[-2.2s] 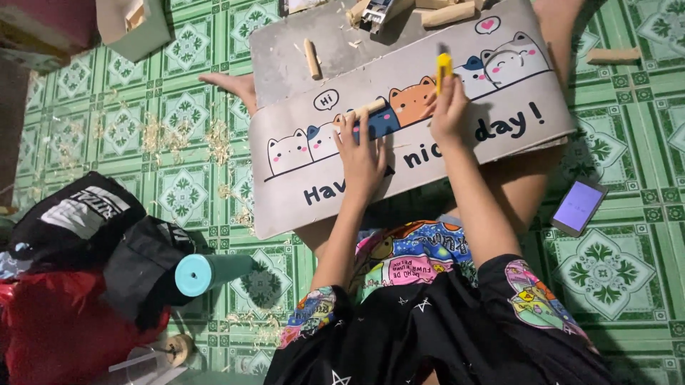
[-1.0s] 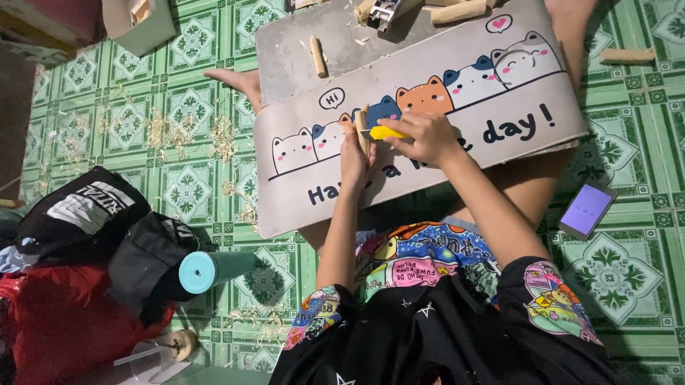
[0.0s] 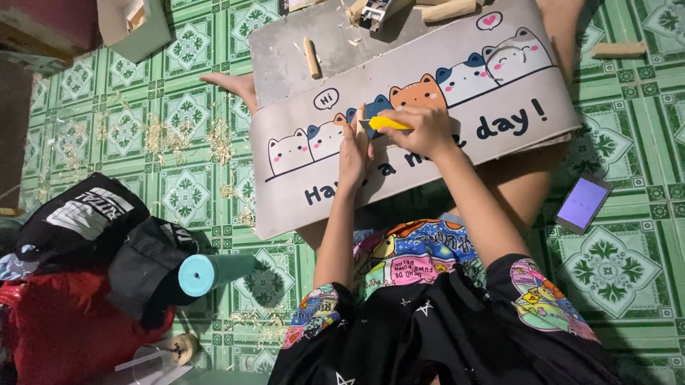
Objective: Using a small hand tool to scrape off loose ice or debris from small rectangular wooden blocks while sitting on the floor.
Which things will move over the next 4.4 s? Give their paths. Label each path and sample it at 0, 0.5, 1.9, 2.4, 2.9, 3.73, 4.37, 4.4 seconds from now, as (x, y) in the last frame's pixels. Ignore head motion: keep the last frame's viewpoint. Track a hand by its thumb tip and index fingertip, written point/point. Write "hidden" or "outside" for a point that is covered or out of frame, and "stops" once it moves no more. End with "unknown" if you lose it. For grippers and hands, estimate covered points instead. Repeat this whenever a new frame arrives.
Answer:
yellow utility knife: (387, 124) (389, 117) (383, 130) (387, 117) (378, 131) (384, 122) (376, 134) (376, 134)
right hand: (378, 129)/(381, 114) (379, 122)/(382, 108) (373, 135)/(377, 123) (376, 120)/(381, 108) (368, 138)/(374, 124) (373, 128)/(378, 114) (368, 138)/(371, 124) (367, 140)/(371, 126)

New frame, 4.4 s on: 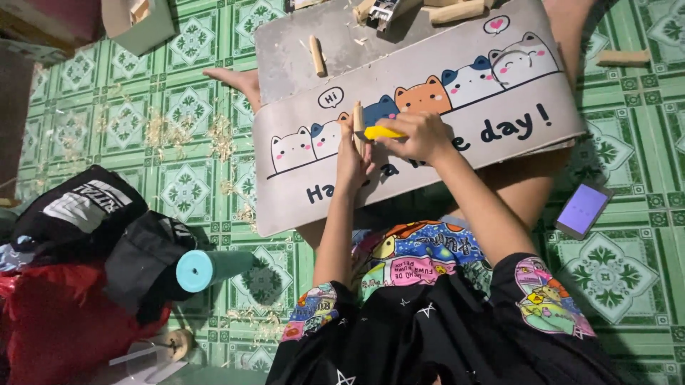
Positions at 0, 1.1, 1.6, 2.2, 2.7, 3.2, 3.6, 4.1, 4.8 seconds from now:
yellow utility knife: (382, 133) (400, 94) (402, 102) (384, 127) (385, 129) (389, 120) (394, 109) (392, 128) (443, 109)
small wooden block: (359, 127) (359, 129) (356, 126) (356, 127) (357, 127) (363, 128) (366, 131) (351, 135) (402, 132)
left hand: (342, 123)/(357, 110) (345, 123)/(364, 112) (346, 126)/(354, 109) (346, 133)/(360, 121) (345, 122)/(360, 106) (349, 125)/(366, 109) (350, 126)/(370, 114) (342, 128)/(356, 113) (381, 141)/(388, 126)
right hand: (374, 138)/(377, 124) (392, 99)/(404, 86) (389, 105)/(394, 94) (375, 133)/(381, 121) (376, 135)/(381, 122) (378, 123)/(383, 111) (385, 109)/(398, 102) (373, 141)/(379, 137) (420, 114)/(422, 116)

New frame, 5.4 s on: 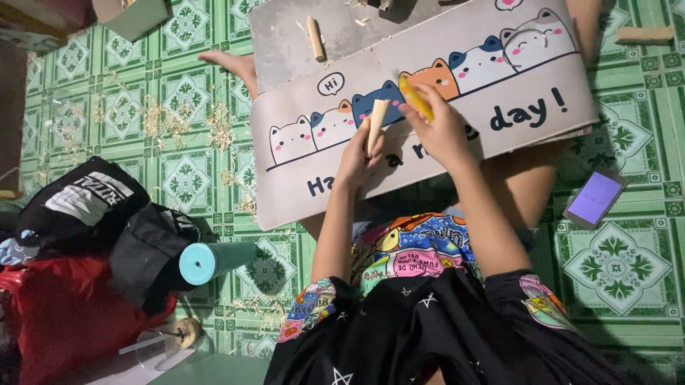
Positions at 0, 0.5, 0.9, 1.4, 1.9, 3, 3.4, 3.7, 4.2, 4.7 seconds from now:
yellow utility knife: (414, 97) (381, 133) (393, 116) (386, 127) (393, 120) (420, 95) (390, 128) (392, 126) (398, 113) (401, 108)
small wooden block: (376, 124) (361, 117) (365, 120) (364, 117) (367, 119) (366, 121) (365, 120) (365, 116) (370, 117) (371, 119)
left hand: (366, 121)/(385, 109) (348, 117)/(367, 103) (351, 116)/(369, 102) (352, 114)/(369, 99) (352, 110)/(374, 118) (356, 121)/(374, 110) (354, 119)/(375, 114) (355, 112)/(376, 128) (359, 112)/(373, 131) (361, 109)/(369, 132)
right hand: (399, 105)/(414, 88) (381, 139)/(377, 121) (387, 123)/(386, 103) (383, 134)/(378, 115) (385, 124)/(389, 111) (409, 99)/(420, 91) (383, 135)/(385, 118) (385, 132)/(385, 112) (389, 118)/(390, 97) (391, 112)/(395, 90)

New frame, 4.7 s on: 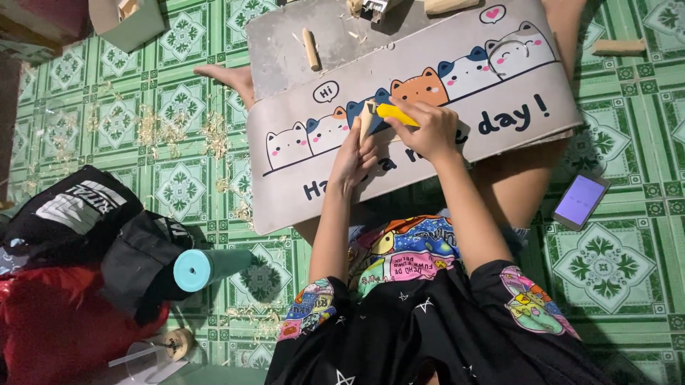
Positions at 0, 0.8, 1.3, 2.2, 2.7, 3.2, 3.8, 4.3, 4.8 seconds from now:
yellow utility knife: (395, 114) (408, 101) (381, 134) (383, 129) (400, 105) (379, 135) (383, 126) (385, 122) (387, 118)
left hand: (357, 115)/(365, 137) (353, 127)/(363, 137) (344, 123)/(365, 145) (353, 125)/(372, 123) (350, 124)/(368, 112) (346, 123)/(370, 123) (347, 125)/(368, 134) (351, 125)/(370, 125) (352, 123)/(368, 128)
right hand: (385, 118)/(389, 98) (396, 107)/(408, 96) (374, 142)/(380, 128) (377, 134)/(381, 118) (388, 108)/(395, 96) (373, 140)/(378, 126) (376, 131)/(379, 117) (376, 127)/(381, 113) (378, 121)/(384, 110)

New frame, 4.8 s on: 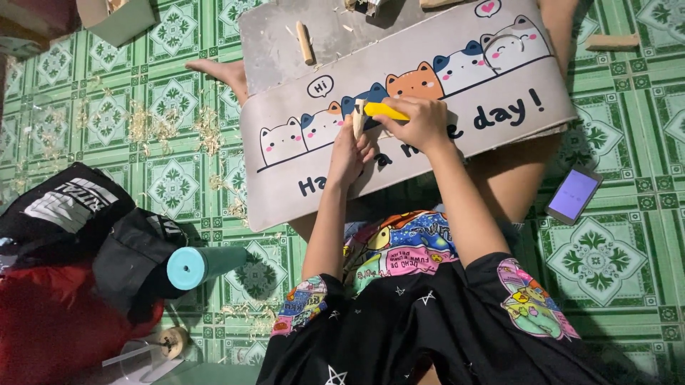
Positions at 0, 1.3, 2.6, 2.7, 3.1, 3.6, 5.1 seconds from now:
yellow utility knife: (383, 110) (378, 125) (378, 124) (379, 126) (380, 121) (381, 116) (386, 108)
right hand: (374, 113)/(380, 102) (370, 129)/(374, 118) (371, 129)/(377, 116) (371, 131)/(375, 119) (373, 125)/(374, 112) (373, 121)/(376, 106) (376, 112)/(384, 101)

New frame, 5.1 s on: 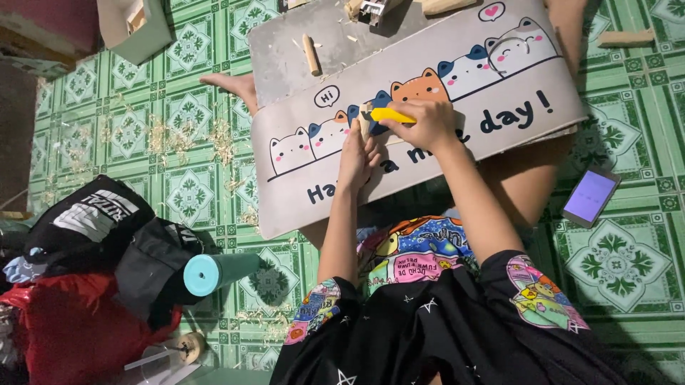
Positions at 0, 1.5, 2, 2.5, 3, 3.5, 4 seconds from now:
yellow utility knife: (390, 114) (382, 139) (383, 133) (385, 128) (389, 118) (411, 97) (388, 130)
left hand: (356, 117)/(370, 126) (341, 128)/(366, 143) (341, 126)/(358, 156) (342, 128)/(361, 139) (349, 126)/(359, 141) (350, 135)/(367, 130) (353, 136)/(366, 121)
right hand: (380, 119)/(387, 107) (375, 145)/(379, 133) (377, 138)/(380, 125) (377, 133)/(381, 120) (378, 124)/(385, 109) (397, 103)/(410, 92) (380, 137)/(384, 124)

